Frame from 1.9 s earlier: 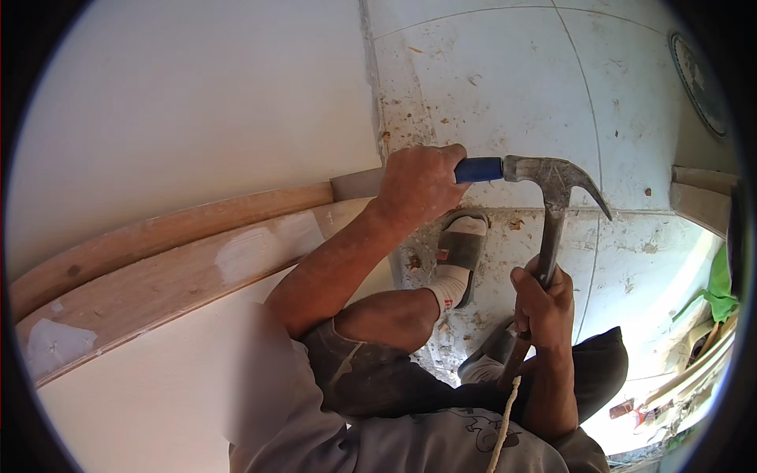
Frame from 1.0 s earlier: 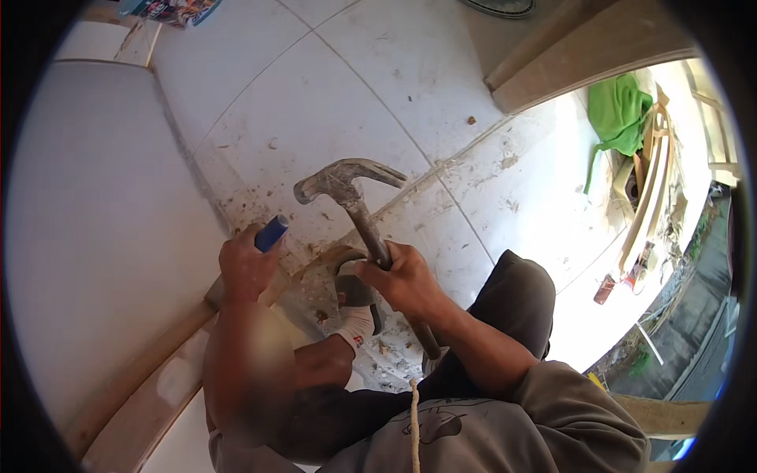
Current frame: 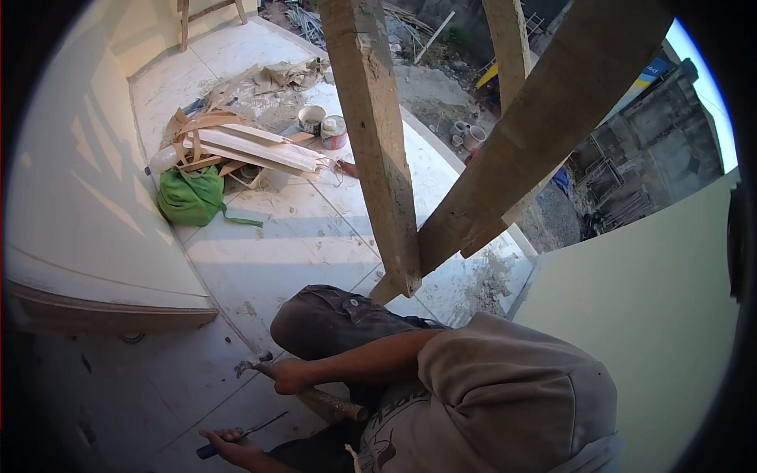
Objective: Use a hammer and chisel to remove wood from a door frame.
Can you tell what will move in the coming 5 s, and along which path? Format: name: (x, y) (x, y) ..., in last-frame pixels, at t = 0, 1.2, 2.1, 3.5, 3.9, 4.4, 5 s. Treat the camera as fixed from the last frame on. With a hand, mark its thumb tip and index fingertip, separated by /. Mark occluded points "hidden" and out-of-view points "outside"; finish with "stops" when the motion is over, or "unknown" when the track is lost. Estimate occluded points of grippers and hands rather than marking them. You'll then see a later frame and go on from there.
claw hammer: (290, 381) (257, 382) (254, 378) (249, 398) (239, 412) (222, 411) (208, 449)
blue-handled chisel: (239, 438) (246, 395) (245, 393) (240, 410) (233, 426) (216, 429) (209, 464)
left hand: (196, 431)/(217, 438) (213, 385)/(216, 385) (213, 382)/(217, 382) (210, 404)/(216, 403) (206, 421)/(210, 421) (189, 430)/(192, 428) (186, 459)/(190, 454)
right hand: (280, 384)/(278, 379) (305, 50)/(381, 4) (328, 83)/(368, 60) (357, 78)/(402, 53) (356, 82)/(398, 62) (253, 304)/(246, 272) (216, 300)/(233, 297)

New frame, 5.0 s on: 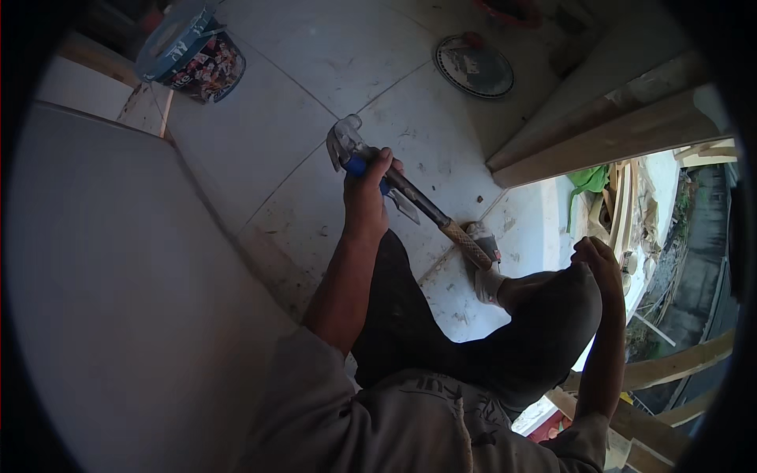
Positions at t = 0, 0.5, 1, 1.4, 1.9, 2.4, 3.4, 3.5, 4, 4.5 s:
claw hammer: (405, 189) (326, 220) (310, 248) (326, 240) (359, 252) (357, 245) (367, 261) (367, 261) (367, 261) (360, 247)
blue-handled chisel: (378, 186) (297, 220) (293, 256) (267, 303) (271, 317) (273, 330) (274, 341) (270, 344) (279, 334) (268, 319)
left hand: (386, 152)/(386, 156) (297, 183)/(307, 193) (269, 219)/(283, 225) (248, 261)/(264, 278) (229, 295)/(255, 299) (234, 311)/(256, 310) (258, 303)/(271, 323) (258, 309)/(266, 324) (261, 296)/(268, 308) (240, 290)/(256, 297)
right hand: (583, 239)/(578, 250) (333, 254)/(341, 247) (309, 269)/(318, 265) (311, 250)/(322, 247) (363, 258)/(366, 250) (360, 253)/(361, 240) (321, 296)/(317, 282) (338, 268)/(336, 254) (327, 269)/(330, 259) (371, 250)/(362, 239)

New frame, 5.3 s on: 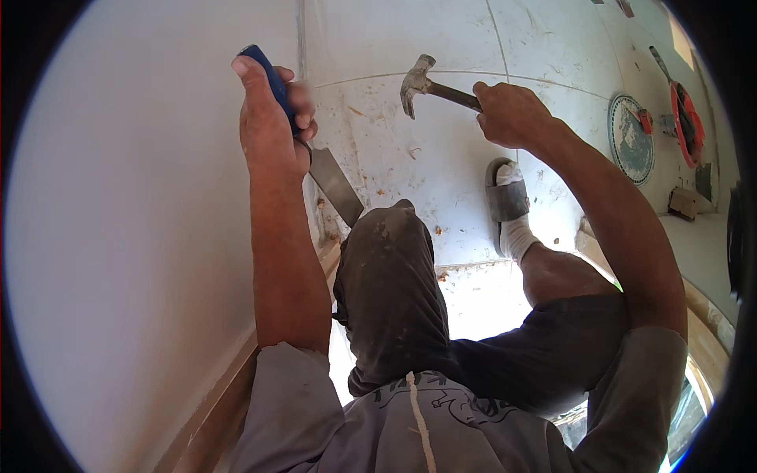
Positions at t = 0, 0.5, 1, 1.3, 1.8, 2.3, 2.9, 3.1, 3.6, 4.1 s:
claw hammer: (483, 106) (459, 156) (451, 155) (445, 156) stops
blue-handled chisel: (298, 134) (342, 142) (360, 164) (287, 182) (282, 193) (298, 182) (276, 181) (280, 185) stops
left hand: (238, 60)/(293, 81) (381, 78)/(355, 107) (377, 105)/(363, 138) (304, 112)/(301, 150) (286, 139)/(292, 171) (292, 129)/(296, 164) (262, 128)/(282, 156) (267, 134)/(286, 161) (270, 132)/(291, 161) (279, 139)/(292, 169)
right hand: (490, 115)/(489, 103) (462, 164)/(460, 152) (457, 164)/(453, 149) (446, 167)/(450, 157) stops

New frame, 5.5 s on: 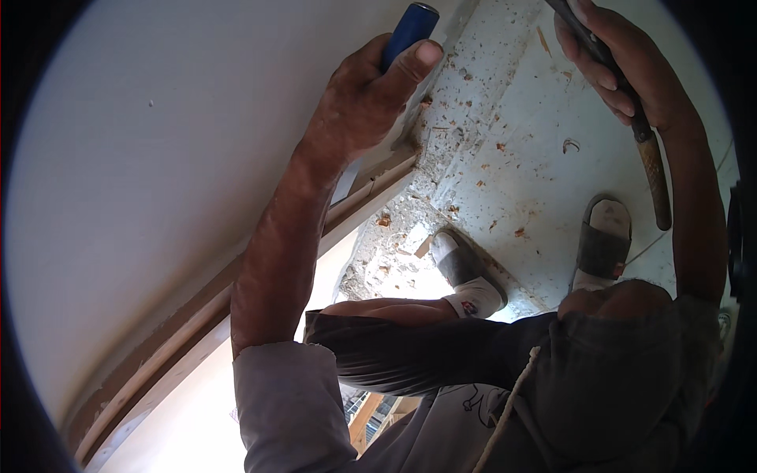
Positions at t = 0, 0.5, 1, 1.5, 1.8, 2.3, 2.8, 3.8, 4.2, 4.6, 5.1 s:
claw hammer: (615, 77) (626, 84) (610, 107) (619, 89) (599, 99) (615, 102) (652, 111) (595, 142) (598, 130) (625, 144) (594, 144)
blue-handled chisel: (376, 104) (376, 100) (363, 92) (369, 94) (366, 98) (371, 107) (386, 113) (377, 126) (367, 124) (379, 122) (399, 129)
left hand: (441, 50)/(406, 77) (428, 45)/(397, 76) (404, 29)/(380, 70) (419, 40)/(386, 76) (412, 40)/(383, 76) (423, 52)/(390, 82) (465, 78)/(420, 95) (453, 90)/(408, 110) (444, 80)/(400, 103) (453, 85)/(405, 103) (477, 105)/(428, 117)
right hand: outside/(578, 57) outside/(585, 31) (581, 10)/(586, 80) outside/(575, 47) outside/(566, 75) (575, 6)/(587, 80) unknown

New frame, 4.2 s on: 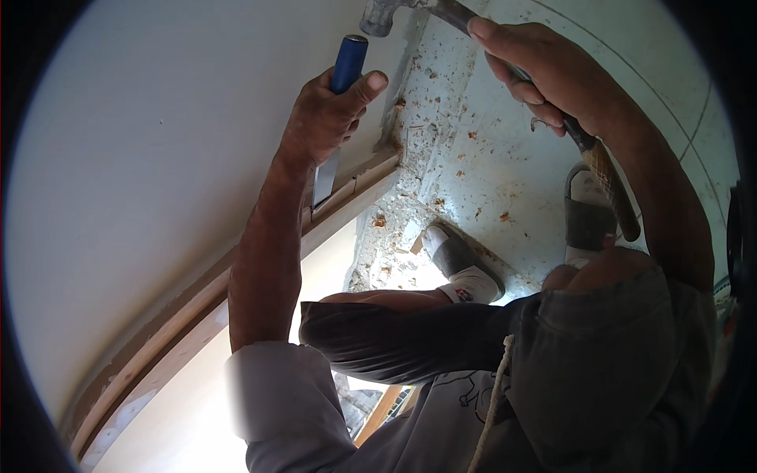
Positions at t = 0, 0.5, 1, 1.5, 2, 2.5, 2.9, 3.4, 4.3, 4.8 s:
claw hammer: (535, 89) (565, 95) (550, 110) (566, 162) stops
blue-handled chisel: (335, 123) (345, 120) (366, 125) (397, 143) (337, 112) (354, 99) (359, 97) stops
left hand: (391, 76)/(365, 103) (400, 79)/(370, 102) (429, 93)/(392, 112) (464, 107)/(432, 110) (408, 50)/(370, 91) (395, 49)/(379, 75) (404, 51)/(385, 74) (407, 54)/(387, 75) (399, 43)/(386, 71) (404, 49)/(385, 74)
right hand: (483, 20)/(520, 76) (512, 29)/(540, 91) (522, 70)/(548, 117) (553, 137)/(565, 168) (550, 133)/(564, 165) stops

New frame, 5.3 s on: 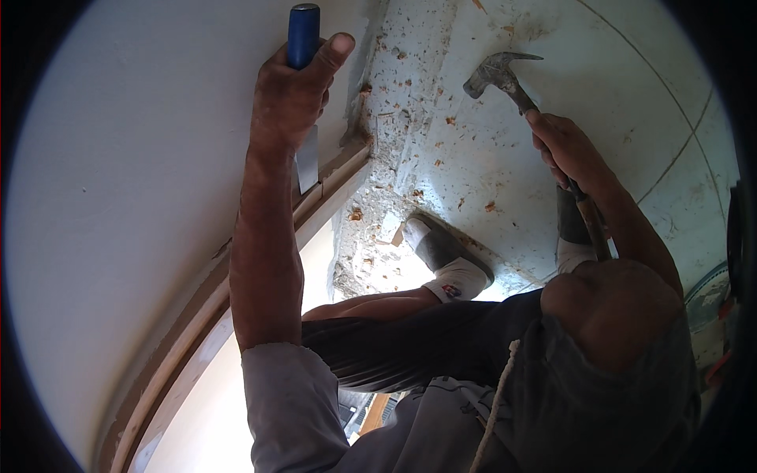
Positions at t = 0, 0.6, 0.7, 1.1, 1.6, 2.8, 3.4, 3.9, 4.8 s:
claw hammer: (550, 144) (550, 144) (550, 144) (550, 143) (550, 144) (573, 67) (560, 78) (600, 87) (637, 104)
blue-handled chisel: (307, 101) (305, 101) (304, 100) (311, 100) (319, 101) (338, 98) (338, 104) (350, 110) (360, 121)
right hand: (530, 111)/(545, 147) (530, 112)/(545, 147) (529, 112)/(545, 146) (531, 111)/(545, 146) (531, 113)/(544, 148) outside/(537, 42) (510, 5)/(541, 72) outside/(572, 69) (638, 23)/(616, 79)

